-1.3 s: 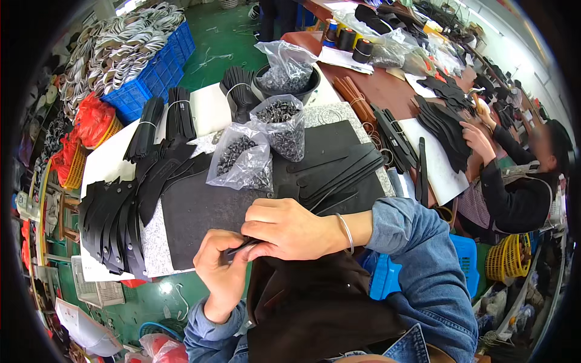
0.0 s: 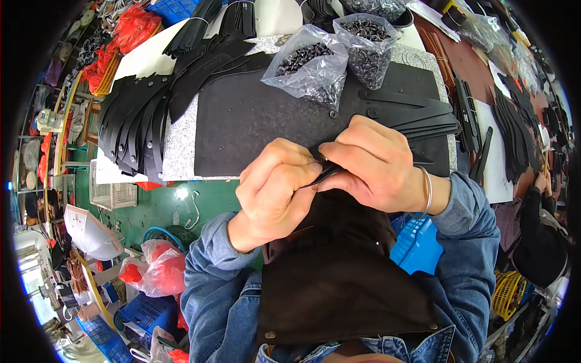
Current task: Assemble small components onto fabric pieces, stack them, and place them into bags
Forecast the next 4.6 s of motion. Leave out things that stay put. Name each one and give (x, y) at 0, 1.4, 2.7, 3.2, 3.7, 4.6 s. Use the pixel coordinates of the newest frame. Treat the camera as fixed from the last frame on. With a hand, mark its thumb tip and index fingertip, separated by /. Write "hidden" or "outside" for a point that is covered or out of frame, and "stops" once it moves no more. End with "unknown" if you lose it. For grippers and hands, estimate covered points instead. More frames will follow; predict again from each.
black leather piece with riveted strap: (322, 170) (297, 185) (298, 183) (297, 180) (305, 195) (308, 188)
left hand: (311, 174)/(316, 171) (294, 175)/(289, 161) (320, 181)/(301, 177) (314, 184)/(297, 174) (311, 193)/(299, 183) (312, 194)/(301, 182)
right hand: (320, 194)/(327, 151) (363, 22)/(365, 20) (328, 171)/(335, 163) (331, 170)/(337, 160) (329, 129)/(334, 123) (318, 155)/(321, 150)

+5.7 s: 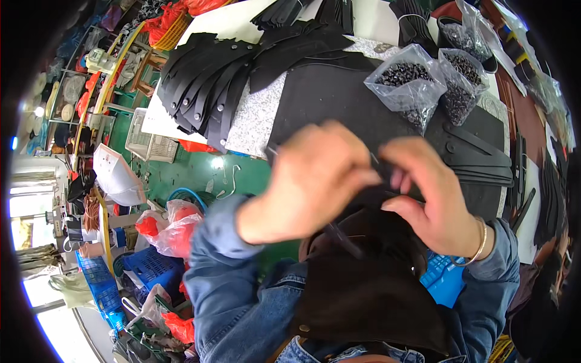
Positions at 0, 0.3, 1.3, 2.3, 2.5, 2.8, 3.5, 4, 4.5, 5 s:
black leather piece with riveted strap: (359, 191) (157, 73) (189, 64) stops
black Y-shaped leather piece: (290, 54) (290, 54) (413, 164) (418, 171) (419, 171) (421, 170) (412, 176) (411, 169) (410, 173) (413, 180)
black leather strap: (474, 142) (474, 142) (463, 133) (413, 177) (417, 176) (425, 180) (435, 194) (438, 189) (423, 178) (427, 171)
left hand: (361, 170)/(358, 160) (204, 23)/(197, 19) (368, 174)/(396, 163) (353, 192)/(373, 179) (351, 194)/(375, 179) (352, 190)/(372, 184) (390, 179)/(400, 166) (385, 186)/(404, 172) (382, 185)/(392, 168) (373, 210)/(389, 199)
right hand: (380, 208)/(386, 158) (402, 179)/(407, 123) (479, 147)/(479, 135) (466, 71)/(466, 64) (454, 66)/(455, 60) (462, 61)/(460, 54) (414, 189)/(422, 180) (409, 189)/(423, 184) (401, 139)/(401, 131) (399, 72)/(398, 70)

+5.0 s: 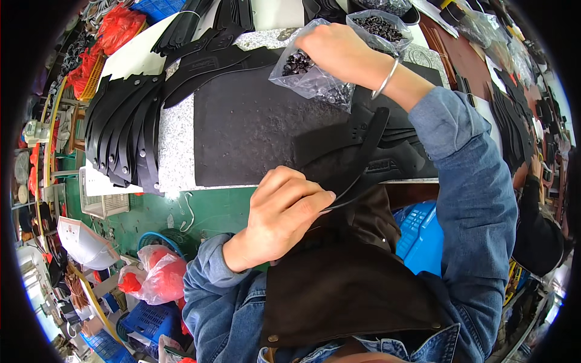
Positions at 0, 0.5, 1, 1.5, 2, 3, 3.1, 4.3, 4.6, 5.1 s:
black Y-shaped leather piece: (354, 163) (328, 174) (327, 188) (321, 191) (314, 191) (299, 169) (300, 166) (307, 166) (308, 160) (316, 170)
black leather strap: (363, 154) (337, 181) (341, 196) (336, 196) (332, 196) hidden hidden hidden hidden hidden
left hand: (319, 208)/(330, 195) (316, 183)/(319, 176) (314, 196)/(325, 189) (322, 193)/(324, 186) (313, 198)/(307, 193) (302, 167)/(294, 160) (303, 164)/(294, 158) (312, 166)/(303, 160) (309, 164)/(300, 158) (318, 172)/(311, 165)
right hand: (313, 53)/(312, 52) (321, 165)/(319, 159) (333, 181)/(334, 180) (329, 194)/(334, 178) (327, 207)/(332, 185) (374, 9)/(379, 9) (378, 14)/(383, 14) (369, 31)/(368, 26) (377, 16)/(380, 12) (350, 158)/(356, 149)

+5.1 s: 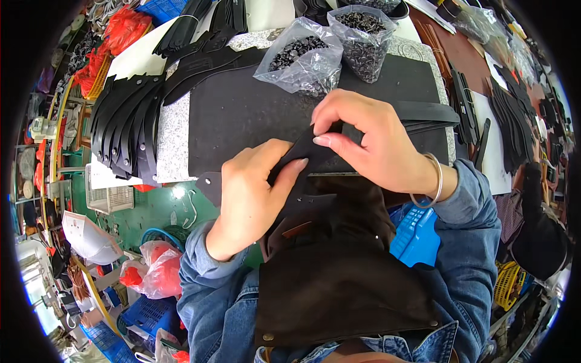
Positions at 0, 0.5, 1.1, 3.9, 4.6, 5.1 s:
black Y-shaped leather piece: (298, 162) (301, 163) (283, 183) (120, 119) stops
black Y-shaped leather piece: (202, 65) (202, 65) (202, 65) (197, 65) (350, 135) (343, 144)
black leather strap: (422, 112) (422, 112) (422, 112) (422, 112) (400, 110) (419, 146)
left hand: (296, 161)/(288, 155) (300, 175)/(277, 168) (280, 172)/(271, 164) (171, 82)/(172, 71) (288, 153)/(313, 129) (277, 186)/(289, 173)
right hand: (324, 146)/(328, 136) (329, 155)/(338, 145) (297, 60)/(298, 58) (371, 140)/(358, 104) (426, 115)/(424, 104) (439, 132)/(446, 128)

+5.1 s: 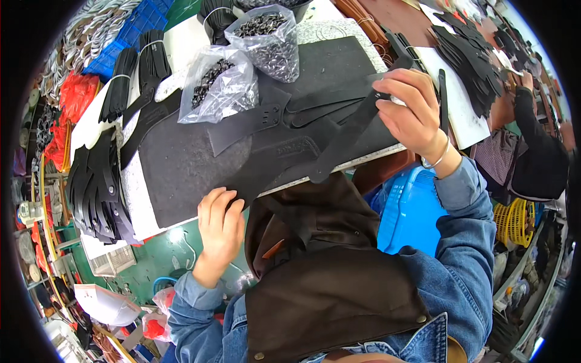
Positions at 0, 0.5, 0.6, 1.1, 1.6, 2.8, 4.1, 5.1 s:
black Y-shaped leather piece: (281, 154) (271, 161) (273, 152) (292, 146) (265, 169) (284, 168) (275, 166) (243, 209)
black leather strap: (352, 132) (276, 172) (278, 163) (277, 154) (255, 170) (275, 177) (266, 173) (233, 223)
left hand: (239, 212)/(242, 198) (231, 210)/(235, 188) (232, 211)/(237, 192) (235, 212)/(239, 194) (228, 201)/(226, 187) (256, 222)/(255, 207) (247, 213)/(240, 205) (245, 212)/(230, 214)
right hand: (380, 105)/(384, 98) (269, 126)/(268, 115) (266, 56)/(265, 48) (260, 15)/(265, 15) (248, 125)/(237, 118) (215, 93)/(211, 92) (223, 100)/(215, 101) (240, 200)/(245, 191)

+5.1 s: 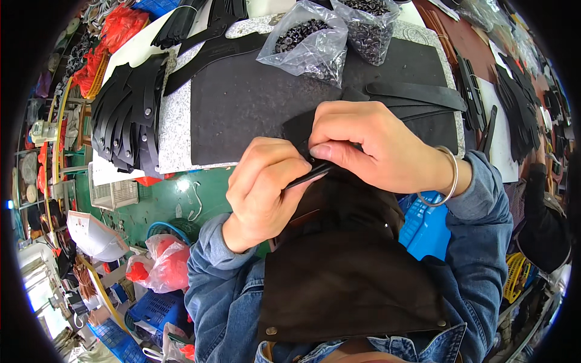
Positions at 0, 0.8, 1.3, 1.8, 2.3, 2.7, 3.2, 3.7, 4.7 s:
black Y-shaped leather piece: (316, 163) (300, 160) (288, 138) (297, 144) (312, 174) (298, 153) (306, 155) (299, 151) (308, 167)
black leather strap: (320, 171) (307, 162) hidden hidden hidden hidden hidden hidden hidden
left hand: (310, 169)/(306, 163) (281, 162)/(267, 154) (277, 144)/(270, 133) (291, 146)/(285, 141) (308, 170)/(300, 166) (295, 146)/(288, 139) (309, 164)/(295, 158) (308, 161)/(286, 154) (305, 174)/(293, 162)
right hand: (318, 153)/(324, 147) (332, 161)/(339, 149) (339, 26)/(342, 23) outside outside (347, 46)/(347, 40) (332, 144)/(344, 132) (321, 144)/(329, 132) (304, 157)/(306, 160)

